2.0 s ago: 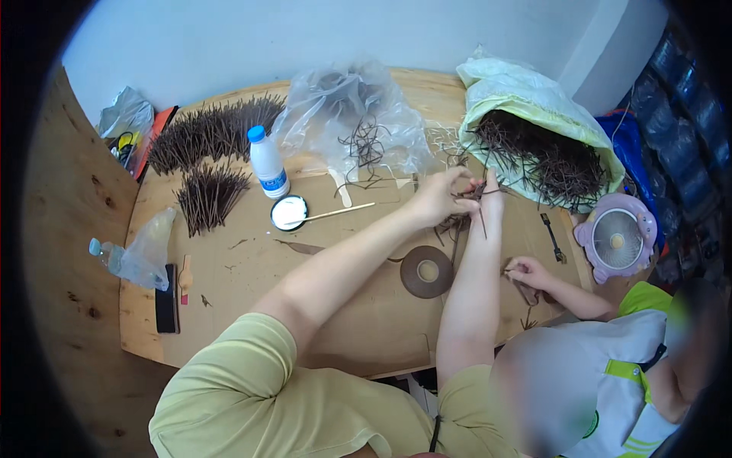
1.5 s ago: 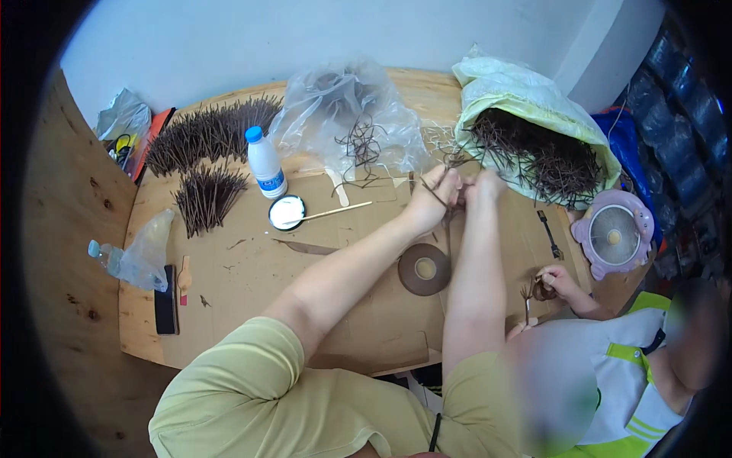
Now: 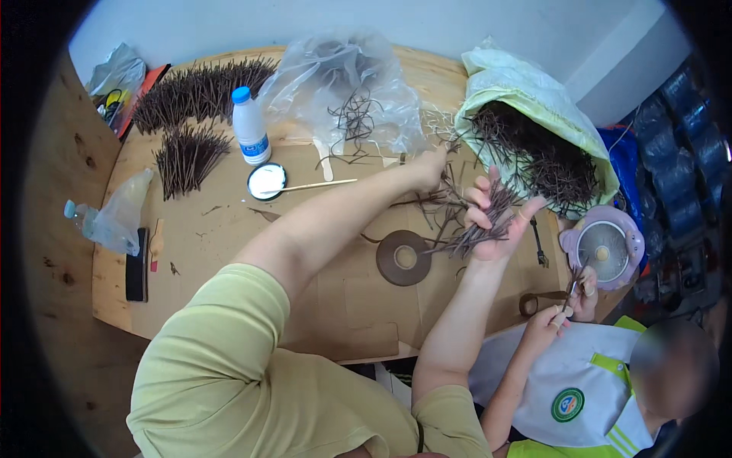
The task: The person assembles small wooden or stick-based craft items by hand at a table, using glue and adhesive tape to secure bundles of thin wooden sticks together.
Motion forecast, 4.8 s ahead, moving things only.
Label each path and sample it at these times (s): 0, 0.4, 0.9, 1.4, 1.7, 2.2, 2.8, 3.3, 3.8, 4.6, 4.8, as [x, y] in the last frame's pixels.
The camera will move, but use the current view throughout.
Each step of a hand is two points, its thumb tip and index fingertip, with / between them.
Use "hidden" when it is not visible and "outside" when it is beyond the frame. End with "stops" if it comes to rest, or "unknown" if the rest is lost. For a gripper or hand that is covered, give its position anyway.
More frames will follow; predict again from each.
bunch of branched brown twigs: [483, 220] [475, 219] [480, 222] [492, 249] [478, 229] [454, 224] stops
handful of thin bent brown stems: [439, 183] [443, 189] [447, 180] [435, 151] [428, 139] [376, 157] [433, 173] [399, 162] [429, 182] [446, 179] [427, 142]
left hand: [448, 184]/[440, 160] [476, 194]/[474, 198] [459, 190]/[453, 176] [447, 148]/[440, 139] [452, 107]/[447, 127] [387, 126]/[392, 142] [453, 150]/[458, 161] [419, 136]/[419, 150] [459, 166]/[456, 178] [484, 168]/[471, 173] [435, 124]/[436, 138]
right hand: [536, 193]/[494, 168] [502, 192]/[494, 169] [472, 195]/[470, 179] [515, 207]/[503, 199] [492, 188]/[519, 193] [429, 183]/[432, 178] [473, 179]/[475, 173] [444, 167]/[448, 167] [469, 169]/[466, 167] [486, 190]/[485, 188] [449, 169]/[446, 166]

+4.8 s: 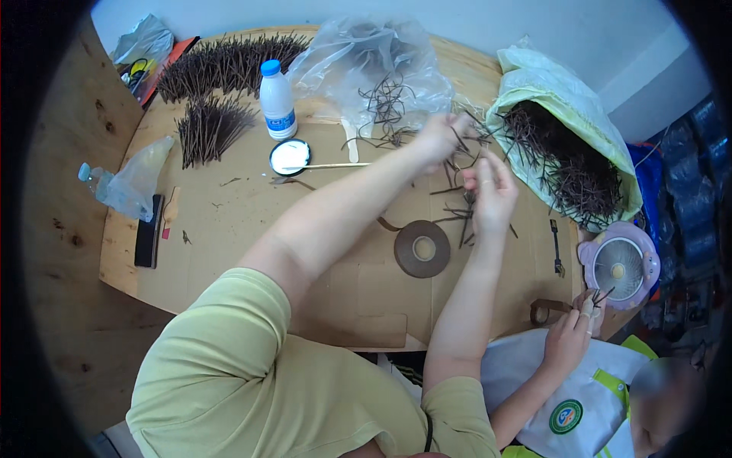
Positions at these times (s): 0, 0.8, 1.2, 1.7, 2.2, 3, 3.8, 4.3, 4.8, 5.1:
handful of thin bent brown stems: [461, 135] [468, 160] [475, 156] [457, 125] [461, 157] [383, 139] [462, 175] [450, 142] [486, 147] [453, 157]
left hand: [470, 117]/[470, 132] [491, 140]/[487, 148] [495, 141]/[494, 153] [464, 88]/[473, 112] [495, 128]/[491, 154] [413, 112]/[414, 111] [494, 170]/[482, 185] [467, 113]/[461, 137] [503, 140]/[481, 138] [454, 186]/[434, 158]
right hand: [480, 165]/[477, 162] [499, 173]/[501, 170] [505, 165]/[501, 164] [514, 159]/[505, 159] [534, 171]/[528, 168] [463, 164]/[467, 164] [537, 172]/[536, 179] [452, 170]/[457, 160] [490, 177]/[484, 185] [517, 203]/[524, 210]

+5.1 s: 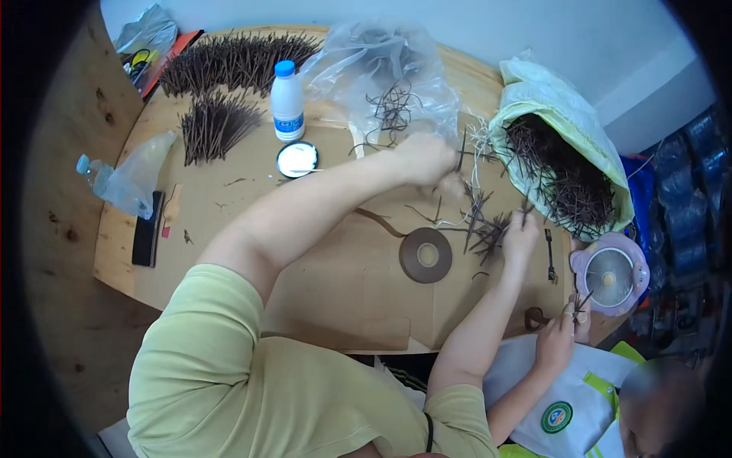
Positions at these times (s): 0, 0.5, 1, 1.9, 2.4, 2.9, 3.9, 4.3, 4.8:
clear plastic bag: [381, 82] [381, 82] [381, 82] [381, 82] [381, 82] [402, 65] [414, 95] [415, 90] [394, 91]
handful of thin bent brown stems: [453, 166] [435, 201] [438, 138] [466, 146] [381, 78] [392, 91] [394, 79] hidden hidden
left hand: [454, 194]/[435, 167] [417, 206]/[416, 202] [457, 138]/[457, 137] [487, 159]/[467, 173] [397, 56]/[391, 68] [403, 90]/[398, 89] [380, 81]/[374, 72] [402, 45]/[420, 34] [463, 71]/[460, 66]
right hand: [512, 211]/[518, 217] [489, 167]/[490, 156] [543, 170]/[530, 153] [516, 166]/[505, 168] [467, 158]/[497, 141] [474, 102]/[471, 98] [417, 171]/[424, 163] [420, 105]/[421, 101] [515, 156]/[523, 155]

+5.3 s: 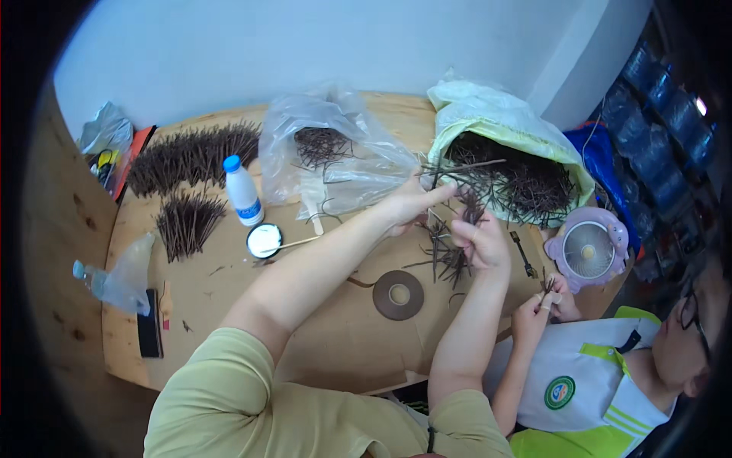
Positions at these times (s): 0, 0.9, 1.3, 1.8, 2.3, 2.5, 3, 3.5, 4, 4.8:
bunch of branched brown twigs: [467, 197] [447, 260] [429, 247] [430, 244] [429, 239] [445, 243] [434, 244] [434, 232] [438, 229] [436, 223]
handful of thin bent brown stems: hidden [354, 210] [377, 242] [382, 222] [366, 244] [341, 220] [387, 233] [380, 251] [372, 234] [370, 264]
left hand: [453, 188]/[439, 177] [369, 193]/[368, 209] [399, 231]/[403, 238] [407, 212]/[423, 231] [411, 248]/[393, 261] [378, 204]/[367, 225] [415, 219]/[417, 228] [412, 239]/[412, 251] [396, 223]/[396, 235] [395, 243]/[399, 271]
right hand: [455, 223]/[460, 203] [428, 258]/[422, 252] [410, 250]/[410, 250] [417, 244]/[417, 243] [429, 244]/[421, 252] [449, 251]/[441, 249] [425, 257]/[441, 248] [433, 238]/[449, 220] [438, 243]/[448, 225] [449, 222]/[456, 209]

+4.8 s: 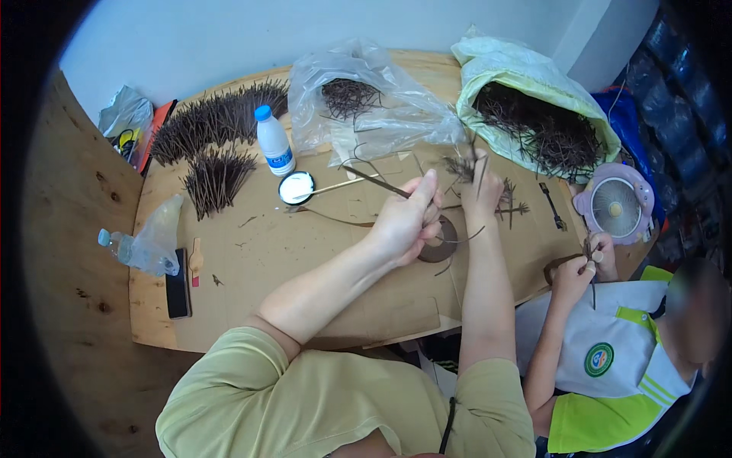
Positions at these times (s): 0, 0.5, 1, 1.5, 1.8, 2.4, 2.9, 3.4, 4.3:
bunch of branched brown twigs: [467, 167] [472, 170] [460, 170] [475, 180] [478, 185] stops
handful of thin bent brown stems: [406, 195] [435, 150] [457, 190] [446, 210] [410, 172] [422, 168] [357, 95] [352, 97] hidden
left hand: [430, 173]/[435, 200] [452, 150]/[442, 170] [462, 187]/[448, 186] [478, 219]/[458, 234] [440, 168]/[436, 187] [438, 164]/[429, 166] [366, 92]/[368, 102] [350, 87]/[351, 89] [402, 98]/[397, 89]
right hand: [479, 165]/[486, 152] [492, 176]/[492, 169] [477, 177]/[478, 175] [494, 165]/[499, 164] [486, 189]/[509, 167] [504, 150]/[496, 145] [414, 208]/[416, 203] [428, 130]/[449, 112] [508, 126]/[512, 123]

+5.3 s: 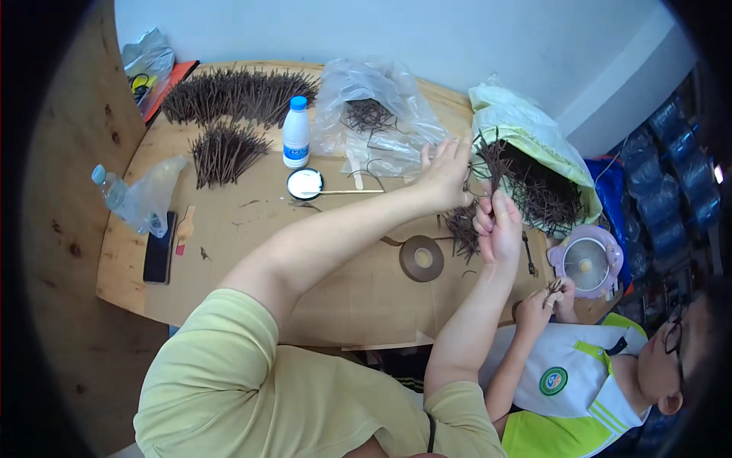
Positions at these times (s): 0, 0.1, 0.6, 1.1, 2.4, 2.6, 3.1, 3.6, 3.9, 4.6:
bunch of branched brown twigs: [493, 166] [482, 168] [474, 183] [459, 195] [458, 236] [469, 207] [437, 191] [439, 193] [466, 202] [475, 214]
left hand: [474, 192]/[466, 136] [469, 179]/[462, 137] [458, 181]/[462, 160] [427, 158]/[421, 155] [396, 138]/[387, 146] [415, 135]/[412, 155] [425, 158]/[431, 174] [431, 164]/[416, 179] [402, 125]/[391, 140] [410, 160]/[426, 177]
right hand: [500, 192]/[488, 189] [488, 197]/[477, 197] [464, 204]/[466, 194] [439, 216]/[437, 220] [459, 253]/[442, 260] [465, 208]/[459, 203] [421, 197]/[431, 184] [417, 209]/[423, 200] [447, 211]/[467, 199] [438, 189]/[432, 188]

